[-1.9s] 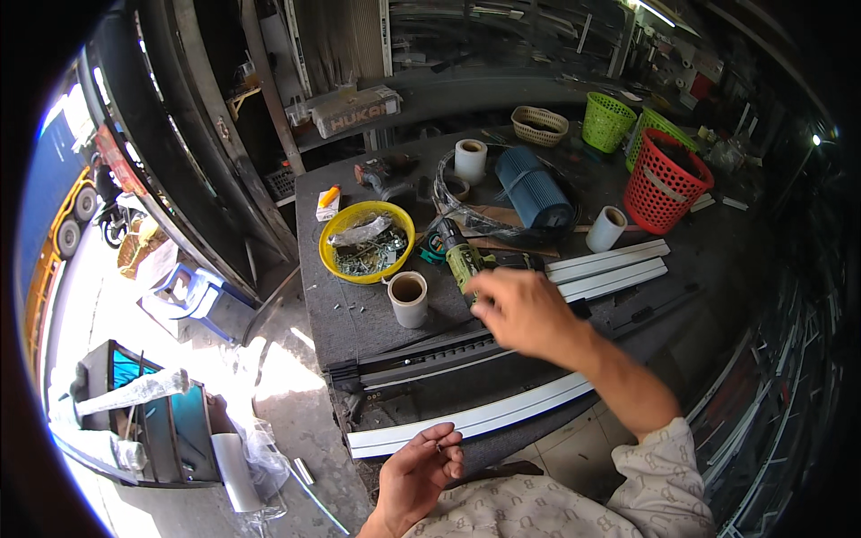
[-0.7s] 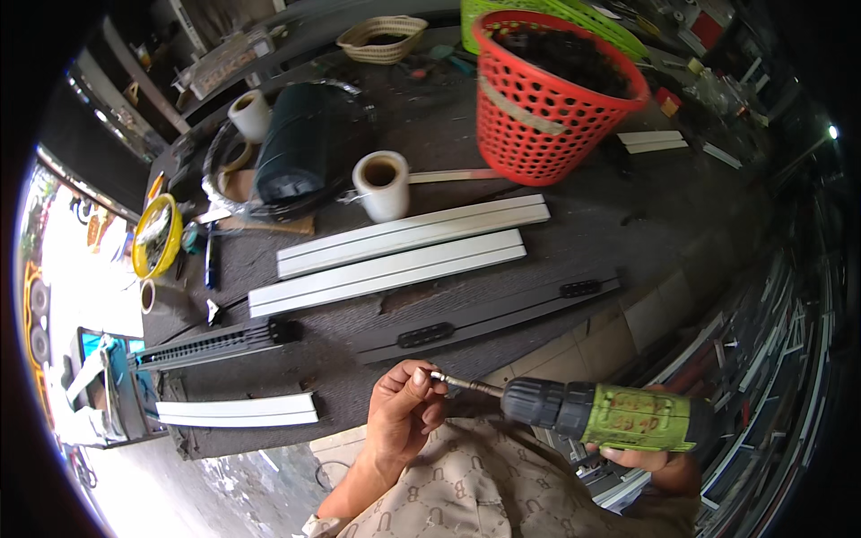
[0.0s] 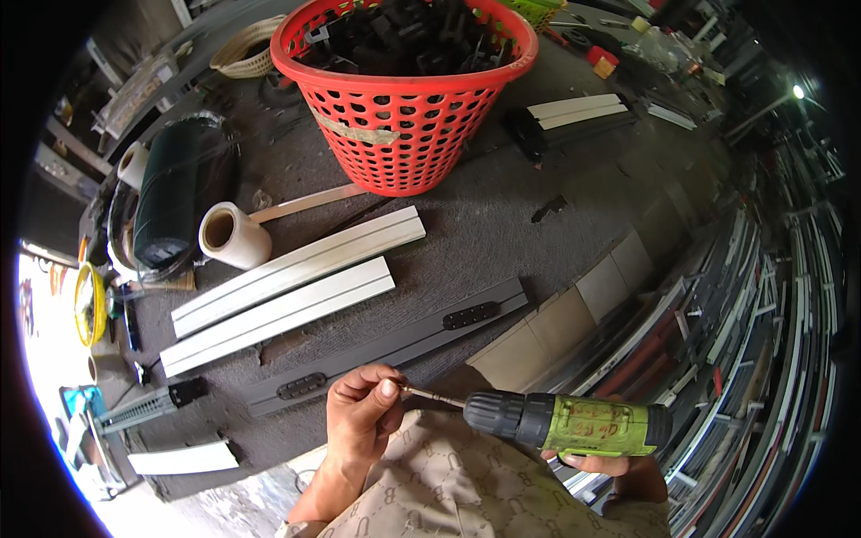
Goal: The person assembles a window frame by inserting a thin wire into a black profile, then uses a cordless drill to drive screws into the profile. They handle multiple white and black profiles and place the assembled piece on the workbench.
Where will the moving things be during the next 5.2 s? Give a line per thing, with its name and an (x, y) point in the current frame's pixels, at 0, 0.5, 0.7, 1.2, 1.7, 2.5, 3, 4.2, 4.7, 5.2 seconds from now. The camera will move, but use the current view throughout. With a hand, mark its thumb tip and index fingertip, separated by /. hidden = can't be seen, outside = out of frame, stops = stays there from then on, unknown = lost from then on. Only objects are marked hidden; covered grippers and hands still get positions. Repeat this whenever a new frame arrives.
green cordless drill: (581, 426) (651, 341) (667, 320) (654, 308) (636, 300) (647, 303) (624, 312) (628, 319) (633, 321) (635, 326)
black hinged profile: (390, 348) (390, 348) (383, 351) (388, 355) (390, 358) (390, 361) (389, 363) (396, 370) stops
small silver screw: (401, 387) (470, 341) (503, 309) (504, 309) (500, 307) (506, 312) (498, 311) (507, 318) stops
left hand: (385, 383)/(393, 376) (482, 349)/(462, 321) (471, 336)/(464, 310) (468, 333)/(457, 319) (472, 333)/(460, 316) (476, 333)/(464, 317) (473, 332)/(463, 320) (471, 330)/(462, 337) stops
right hand: (568, 463)/(542, 428) (648, 387)/(612, 361) (667, 366)/(635, 335) (665, 346)/(646, 325) (651, 343)/(633, 326) (657, 353)/(642, 320) (647, 360)/(625, 325) (641, 335)/(636, 310) (647, 342)/(638, 305) (656, 344)/(642, 302)

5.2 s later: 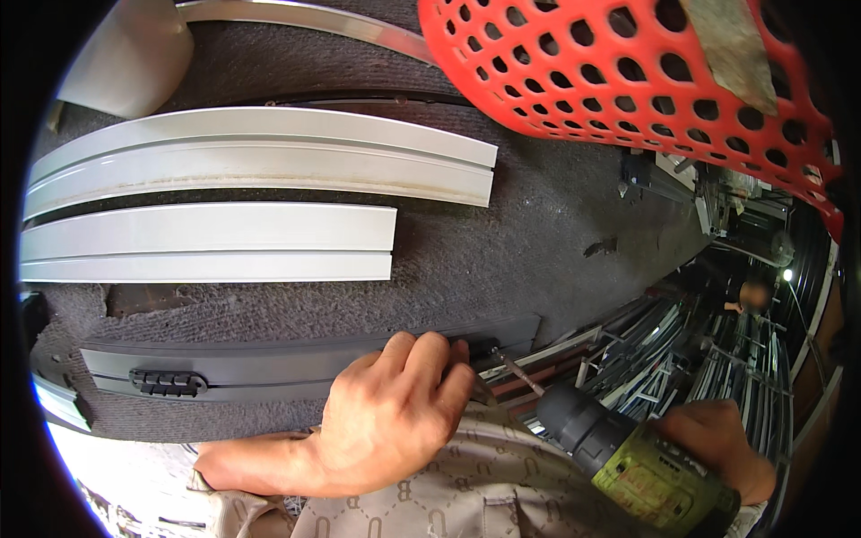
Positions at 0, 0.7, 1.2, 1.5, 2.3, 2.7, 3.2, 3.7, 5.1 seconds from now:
green cordless drill: (643, 467) (634, 434) (641, 390) (636, 417) (533, 450) (500, 456) (525, 469) (616, 461) (634, 500)
black hinged profile: (318, 369) (310, 332) (284, 323) (282, 311) (315, 330) (315, 330) (315, 330) (315, 330) (350, 358)
small silver screw: hidden hidden hidden hidden (316, 333) (302, 392) (342, 399) (449, 368) (446, 363)
left hand: (454, 361)/(442, 380) (443, 358)/(439, 336) (419, 331)/(417, 298) (425, 332)/(422, 297) (267, 367)/(296, 319) (317, 395)/(320, 358) (307, 398)/(319, 373) (439, 380)/(473, 342) (463, 420)/(487, 346)
right hand: (640, 481)/(652, 436) (643, 462)/(660, 421) (642, 433)/(651, 382) (655, 429)/(675, 392) (518, 490)/(517, 446) (484, 498)/(478, 456) (503, 500)/(503, 470) (582, 491)/(587, 486) (635, 498)/(644, 461)

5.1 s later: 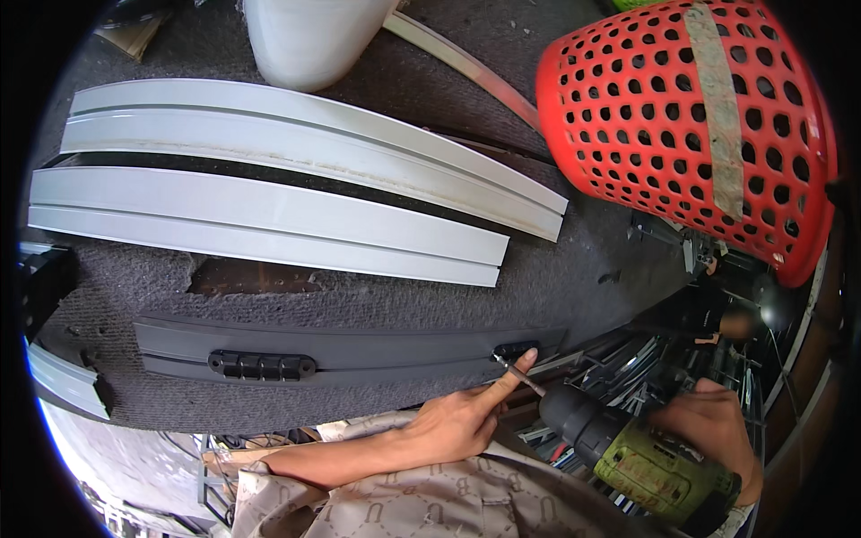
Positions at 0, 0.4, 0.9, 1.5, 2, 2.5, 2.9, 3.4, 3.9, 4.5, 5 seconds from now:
green cordless drill: (646, 460) (647, 461) (640, 464) (636, 464) (638, 464) (639, 463) (639, 463) (641, 461) (640, 460) (621, 467) (662, 392)
black hinged profile: (408, 354) (406, 358) (404, 354) (403, 350) (402, 351) (401, 352) (401, 353) (404, 351) (402, 356) (377, 324) (394, 333)
small silver screw: (499, 359) (498, 359) (497, 358) (496, 359) (496, 358) (496, 358) (496, 358) (497, 357) (498, 357) (508, 386) hidden
left hand: (490, 415)/(522, 349) (488, 417)/(518, 351) (494, 411)/(518, 345) (495, 411)/(520, 345) (491, 412)/(520, 347) (491, 411)/(520, 348) (495, 409)/(521, 347) (493, 410)/(522, 348) (493, 409)/(522, 349) (483, 401)/(513, 345) (219, 528)/(217, 508)
right hand: (647, 458)/(650, 431) (658, 438)/(650, 425) (653, 435)/(648, 425) (650, 437)/(645, 426) (653, 433)/(646, 424) (650, 443)/(655, 427) (650, 443)/(655, 426) (652, 441)/(656, 426) (650, 441)/(652, 422) (659, 439)/(649, 418) (634, 371)/(630, 321)

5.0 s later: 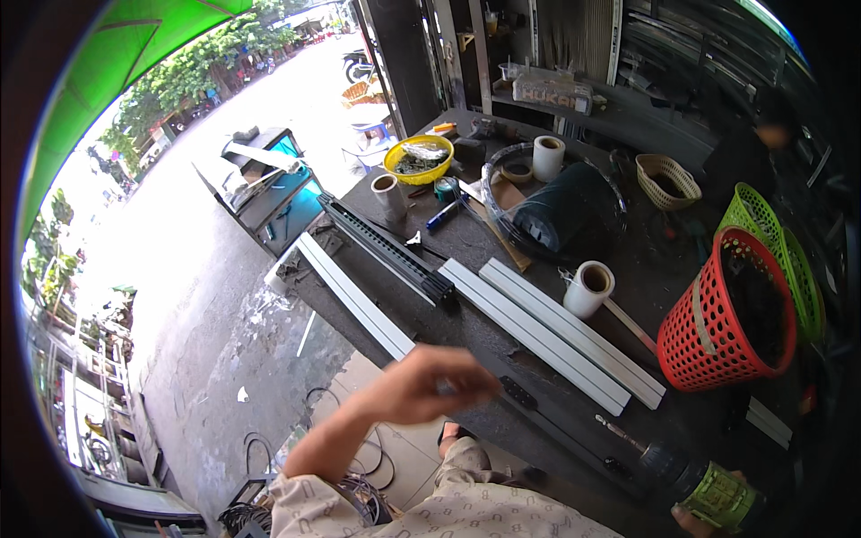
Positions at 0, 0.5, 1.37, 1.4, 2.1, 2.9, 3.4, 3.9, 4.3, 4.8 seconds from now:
green cordless drill: (701, 487) (611, 473) (597, 507) (598, 506) outside outside outside outside outside (593, 528)
small silver screw: hidden hidden hidden hidden hidden (481, 431) (485, 434) (544, 444) (548, 436) (536, 427)
left hand: (476, 397)/(495, 386) (408, 164)/(405, 165) (416, 148)/(419, 151) (415, 142)/(419, 145) (379, 200)/(392, 207) (480, 415)/(485, 421) (482, 426)/(488, 430) (512, 435)/(522, 425) (509, 404)/(521, 384) (510, 403)/(517, 387)
right hand: (679, 461)/(678, 429) (591, 412)/(607, 391) (568, 448)/(595, 432) (568, 449)/(595, 433) outside/(589, 520) outside outside outside/(561, 524) outside outside/(577, 522)

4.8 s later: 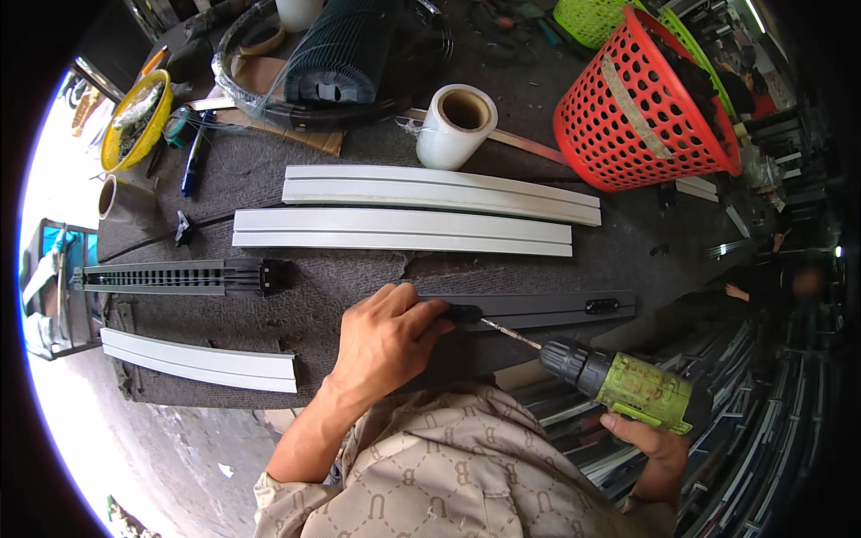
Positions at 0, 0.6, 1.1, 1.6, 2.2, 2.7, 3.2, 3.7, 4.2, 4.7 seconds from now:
green cordless drill: (630, 386) (630, 378) (627, 377) (640, 383) (629, 392) (606, 355) (670, 361) (601, 393) (602, 401) (620, 395)
black hinged profile: (527, 311) (531, 313) (533, 315) (537, 324) (537, 326) (537, 309) (520, 303) stops
small silver screw: hidden hidden hidden hidden hidden hidden hidden hidden (421, 368) (439, 360)
left hand: (447, 328)/(441, 307) (449, 330)/(445, 310) (448, 335)/(447, 314) (449, 345)/(454, 318) (449, 339)/(451, 321) (452, 331)/(447, 315) (327, 323)/(357, 278) (377, 365)/(391, 356) (401, 367)/(410, 358) (414, 357)/(432, 346)
right hand: (603, 423)/(608, 387) (606, 418)/(614, 384) (634, 410)/(621, 358) (639, 383)/(639, 352) (635, 388)/(634, 357) (630, 366)/(599, 312) (641, 391)/(648, 358) (577, 425)/(583, 391) (581, 443)/(582, 401) (596, 440)/(597, 391)

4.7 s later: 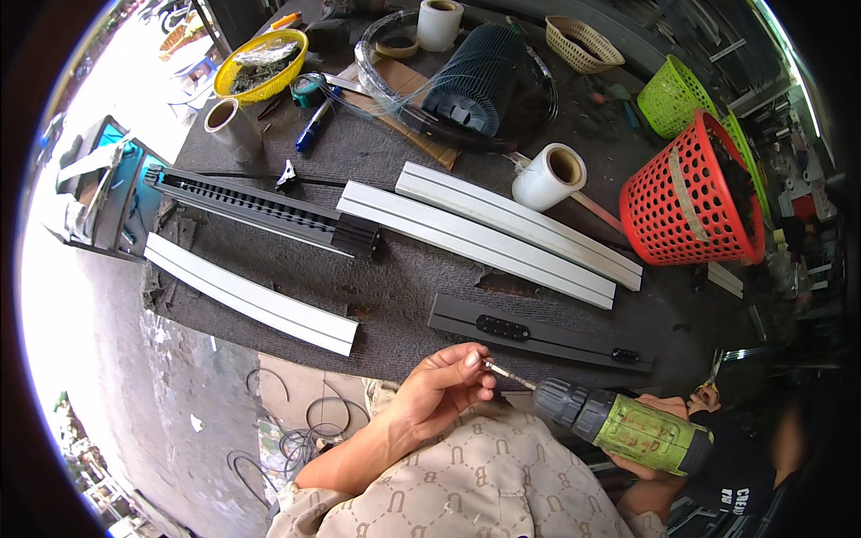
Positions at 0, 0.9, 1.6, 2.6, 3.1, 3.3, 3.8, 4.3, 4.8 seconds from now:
green cordless drill: (630, 429) (609, 345) (549, 300) (516, 294) (505, 296) (490, 291) (582, 394) (695, 131) (571, 115)
black hinged profile: (560, 343) (560, 343) (557, 347) (561, 357) (560, 357) (559, 356) (506, 364) (514, 400) (526, 367)
small silver screw: (487, 363) (502, 331) (489, 327) (497, 338) (496, 336) (492, 331) hidden hidden hidden
left hand: (467, 354)/(484, 350) (489, 366)/(516, 326) (442, 361)/(432, 308) (436, 372)/(446, 316) (435, 376)/(445, 314) (437, 372)/(445, 312) (432, 349)/(436, 301) (452, 347)/(436, 299) (482, 369)/(492, 334)
right hand: (601, 466)/(610, 422) (645, 424)/(642, 372) (634, 382)/(627, 342) (632, 373)/(633, 348) (627, 373)/(628, 348) (620, 360)/(619, 341) (610, 375)/(595, 347) (658, 196)/(662, 133) (572, 135)/(589, 114)

